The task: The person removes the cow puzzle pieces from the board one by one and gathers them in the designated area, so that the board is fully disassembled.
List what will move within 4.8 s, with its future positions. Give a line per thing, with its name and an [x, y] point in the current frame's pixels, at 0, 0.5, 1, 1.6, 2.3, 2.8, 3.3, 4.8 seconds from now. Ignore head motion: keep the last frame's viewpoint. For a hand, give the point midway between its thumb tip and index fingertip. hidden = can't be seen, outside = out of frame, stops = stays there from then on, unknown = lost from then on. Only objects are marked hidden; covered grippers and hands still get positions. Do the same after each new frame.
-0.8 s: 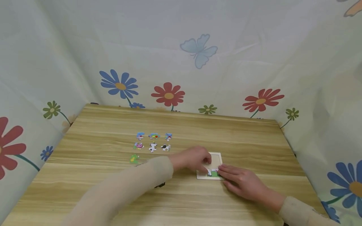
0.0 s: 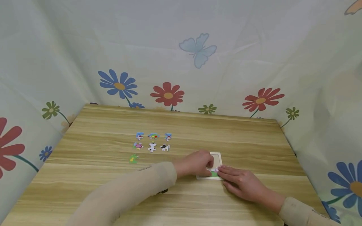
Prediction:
green puzzle piece with cow front legs: [213, 174] [214, 174] [214, 173] [214, 174] [213, 174] [213, 173] [204, 167] [152, 160]
left hand: [206, 169] [207, 170] [209, 170] [207, 170] [205, 170] [205, 168] [199, 163] [150, 155]

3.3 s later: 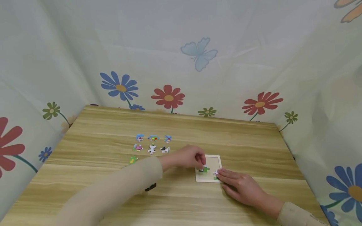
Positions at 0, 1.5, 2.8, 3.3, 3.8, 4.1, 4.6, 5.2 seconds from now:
green puzzle piece with cow front legs: [204, 169] [152, 161] stops
left hand: [199, 165] [150, 157] [148, 160] [149, 149] [165, 150] [180, 156] [195, 165] [201, 166]

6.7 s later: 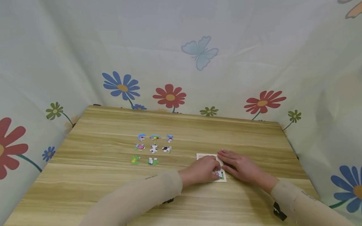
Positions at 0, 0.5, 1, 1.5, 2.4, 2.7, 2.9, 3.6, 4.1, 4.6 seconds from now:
corner puzzle piece with cow hind legs: [219, 175] [219, 173] [220, 174] [208, 169] [169, 163] [165, 163] [164, 162] [165, 162] [166, 162] hidden
left hand: [214, 172] [214, 171] [215, 169] [205, 164] [167, 157] [163, 158] [161, 157] [164, 157] [164, 160] unknown

